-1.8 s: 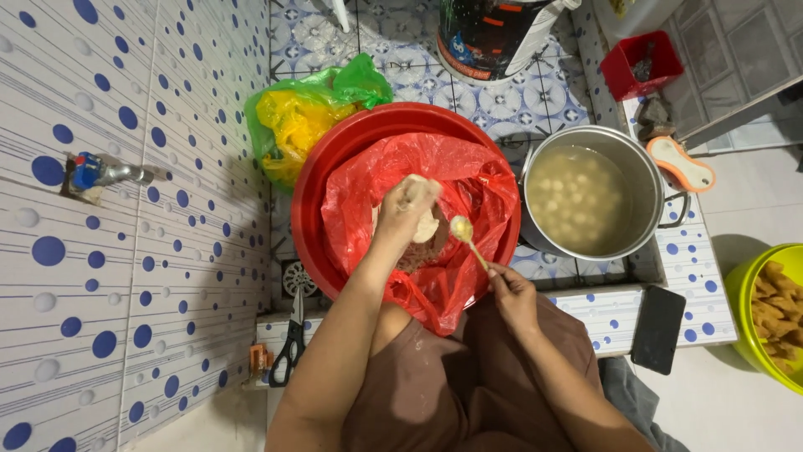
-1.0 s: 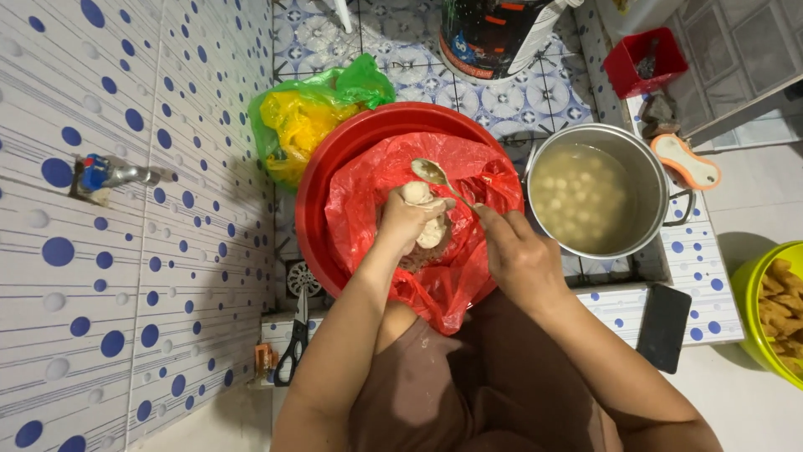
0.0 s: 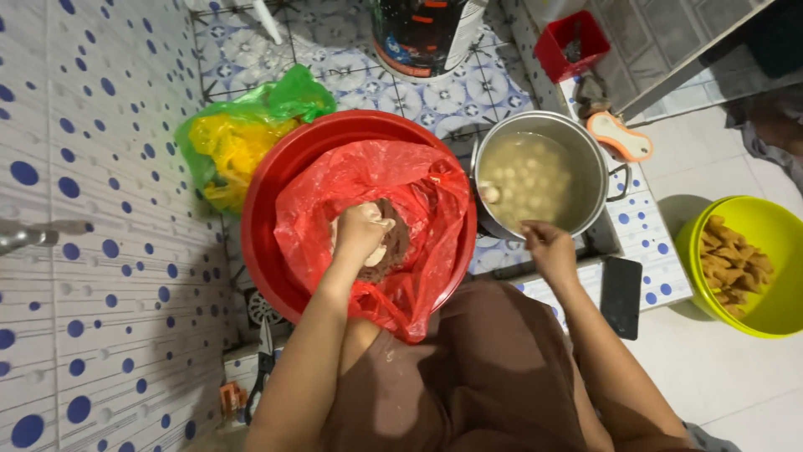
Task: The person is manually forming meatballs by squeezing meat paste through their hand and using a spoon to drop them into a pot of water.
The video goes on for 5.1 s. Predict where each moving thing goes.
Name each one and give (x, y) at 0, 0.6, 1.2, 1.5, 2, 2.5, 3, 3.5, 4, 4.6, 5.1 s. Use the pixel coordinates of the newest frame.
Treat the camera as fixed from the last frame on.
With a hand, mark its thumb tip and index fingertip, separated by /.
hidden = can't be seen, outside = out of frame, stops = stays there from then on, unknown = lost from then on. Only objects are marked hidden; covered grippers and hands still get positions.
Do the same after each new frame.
gold metal spoon: (501, 206) (512, 195) (403, 256) (414, 248) (435, 261) (437, 245) (438, 242) (439, 239) (436, 240) stops
handful of pale meat paste: (374, 229) (378, 225) (380, 218) (379, 220) (331, 192) (346, 202) (317, 195) (335, 203) (346, 206) (359, 214) (356, 226)
small pale meatball: (489, 193) (500, 179) hidden hidden hidden hidden hidden hidden hidden hidden hidden
left hand: (389, 223)/(384, 221) (395, 219)/(384, 218) (401, 225)/(391, 207) (402, 224)/(403, 221) (361, 190)/(339, 178) (381, 183)/(357, 210) (361, 195)/(338, 184) (341, 175)/(348, 205) (370, 201)/(354, 207) (390, 217)/(373, 205) (370, 196)/(367, 212)
right hand: (525, 233)/(521, 227) (531, 223)/(527, 220) (441, 267)/(433, 265) (445, 262)/(438, 259) (466, 283)/(461, 278) (464, 278)/(458, 267) stops

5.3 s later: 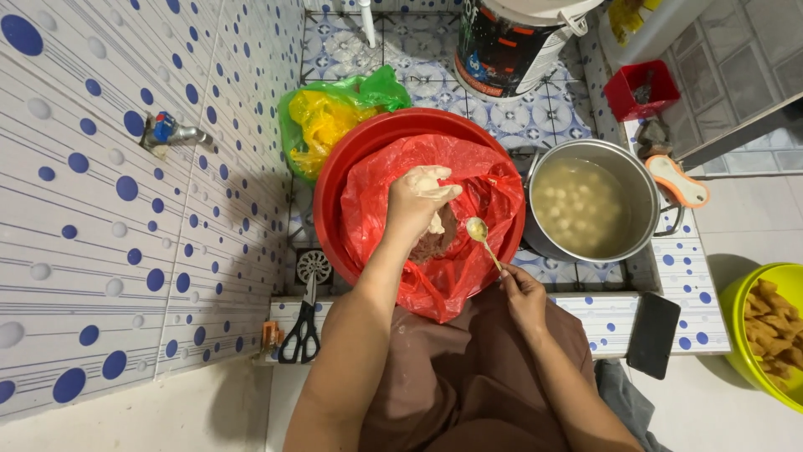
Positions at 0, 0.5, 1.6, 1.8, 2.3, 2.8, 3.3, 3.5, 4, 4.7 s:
gold metal spoon: (484, 241) (483, 242) (479, 185) (464, 179) (451, 188) (490, 211) (565, 229) (569, 223) (477, 242) (484, 234)
handful of pale meat paste: (429, 187) (433, 198) (434, 196) (436, 203) (434, 215) (424, 204) (426, 200) (425, 198) (446, 212) (455, 202)
small pale meatball: hidden hidden hidden (428, 188) (430, 183) (478, 197) (554, 226) hidden hidden hidden
left hand: (455, 190)/(443, 175) (444, 166)/(439, 186) (461, 202)/(449, 189) (459, 206)/(444, 197) (451, 203)/(441, 191) (431, 204)/(431, 204) (435, 205)/(432, 204) (435, 204)/(432, 202) (469, 212)/(455, 200) (486, 207)/(474, 209)
right hand: (503, 275)/(499, 265) (503, 275)/(499, 265) (519, 224)/(509, 213) (507, 217)/(495, 208) (488, 222)/(477, 212) (526, 241)/(519, 235) (580, 250)/(575, 244) (582, 244)/(578, 237) (513, 261)/(505, 256) (511, 248)/(500, 244)

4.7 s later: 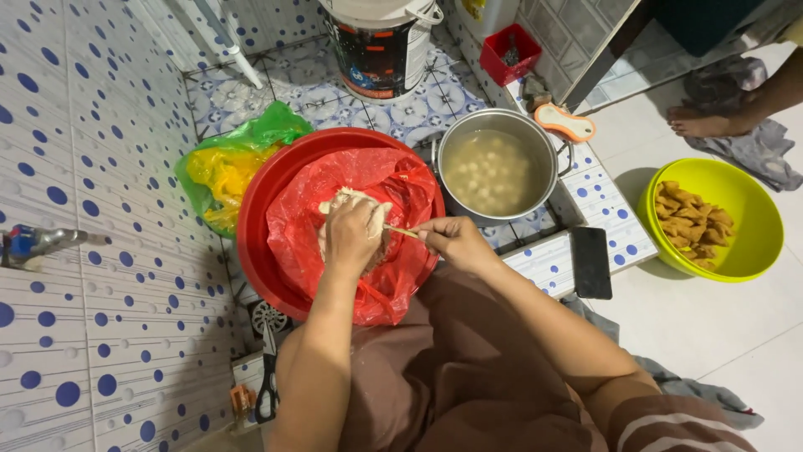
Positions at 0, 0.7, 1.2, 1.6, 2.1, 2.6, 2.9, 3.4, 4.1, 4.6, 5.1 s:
gold metal spoon: (395, 230) (404, 218) (414, 221) (414, 222) (414, 222) (414, 222) (414, 221) (416, 221) (415, 197) (347, 179) (359, 197)
handful of pale meat paste: (359, 208) (322, 208) (322, 193) (330, 194) (327, 190) (335, 198) (325, 191) (335, 198) (337, 195) (349, 210) (359, 212)
left hand: (389, 204)/(380, 209) (339, 182)/(332, 195) (340, 175)/(339, 195) (358, 190)/(342, 184) (350, 178)/(343, 193) (361, 198)/(347, 194) (347, 175)/(334, 197) (360, 198)/(347, 194) (366, 193)/(347, 181) (373, 200)/(355, 197) (364, 207)/(356, 204)
right hand: (423, 235)/(414, 234) (443, 237)/(432, 230) (453, 242)/(444, 235) (453, 242)/(446, 237) (453, 241)/(446, 236) (454, 242)/(448, 236) (455, 241)/(448, 234) (455, 240)/(449, 234) (452, 225)/(444, 216) (397, 201)/(381, 196) (400, 216)/(389, 213)

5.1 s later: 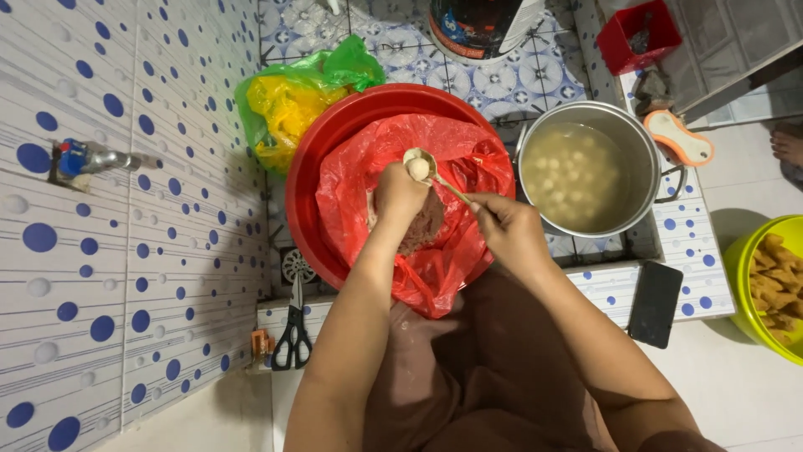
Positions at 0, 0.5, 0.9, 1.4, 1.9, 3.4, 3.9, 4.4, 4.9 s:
gold metal spoon: (437, 177) (553, 191) (578, 182) (514, 188) (451, 283) (438, 278) (424, 260) (422, 242) (422, 256)
handful of pale meat paste: (420, 186) (413, 180) (404, 177) (393, 183) (420, 291) (410, 229) (401, 229) (408, 235) (384, 233)
small pale meatball: (418, 168) (543, 178) hidden hidden hidden hidden hidden hidden hidden
left hand: (427, 182)/(418, 177) (421, 187)/(418, 183) (421, 182)/(415, 179) (423, 171)/(387, 161) (433, 244)/(413, 265) (400, 199)/(408, 214) (377, 197)/(402, 204) (398, 200)/(415, 212) (364, 194)/(373, 219)
right hand: (478, 209)/(465, 203) (572, 217)/(567, 210) (588, 204)/(587, 197) (540, 217)/(534, 211) (489, 314)/(477, 297) (471, 311)/(457, 297) (480, 300)/(458, 288) (466, 269)/(450, 260) (469, 289)/(451, 277)

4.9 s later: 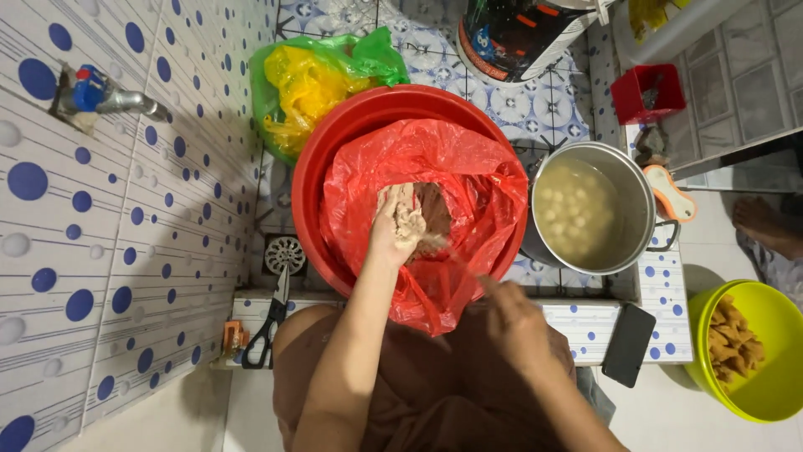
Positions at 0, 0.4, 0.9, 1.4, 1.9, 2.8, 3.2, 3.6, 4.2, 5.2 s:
gold metal spoon: (449, 255) (435, 258) (447, 231) (483, 231) (484, 233) (480, 234) (484, 231) (484, 230) (479, 226) (446, 239)
handful of pale meat paste: (406, 226) (417, 229) (406, 217) (416, 224) (421, 222) (418, 228) (418, 222) (420, 223) (422, 222) (419, 235)
left hand: (393, 183)/(399, 209) (397, 196)/(408, 212) (400, 194)/(402, 201) (446, 226)/(426, 224) (444, 223)/(433, 215) (441, 236)/(428, 228) (441, 219)/(432, 224) (443, 229)/(430, 224) (451, 229)/(438, 214) (435, 237)/(430, 233)
right hand: (492, 296)/(478, 281) (475, 288)/(459, 276) (491, 277)/(473, 262) (509, 272)/(503, 259) (507, 273)/(504, 259) (505, 271)/(502, 260) (509, 271)/(506, 259) (510, 270)/(506, 258) (506, 266)/(501, 254) (480, 271)/(472, 263)

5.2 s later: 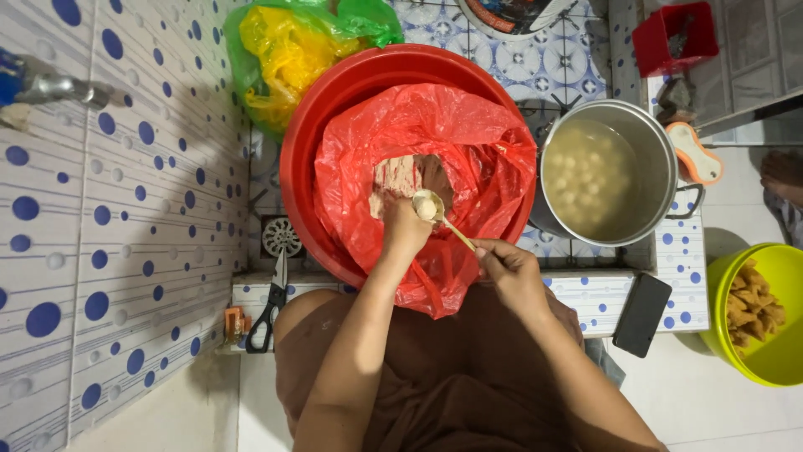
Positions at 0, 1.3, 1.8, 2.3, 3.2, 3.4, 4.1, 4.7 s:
gold metal spoon: (443, 220) (575, 187) (559, 219) (546, 212) (544, 211) (545, 212) (542, 208) (521, 233)
handful of pale meat paste: (415, 213) (411, 209) (406, 212) hidden hidden hidden (407, 194) (389, 213)
left hand: (432, 215)/(427, 211) (425, 208)/(418, 212) (424, 212)/(414, 209) (439, 205)/(434, 191) (431, 203)/(431, 185) (432, 203)/(431, 191) (423, 198)/(414, 184) (397, 195)/(386, 185)
right hand: (480, 253)/(471, 244) (594, 211)/(587, 201) (555, 260)/(546, 253) (546, 254)/(538, 245) (543, 255)/(535, 245) (544, 256)/(536, 245) (541, 252)/(534, 242) (538, 279)/(528, 270)

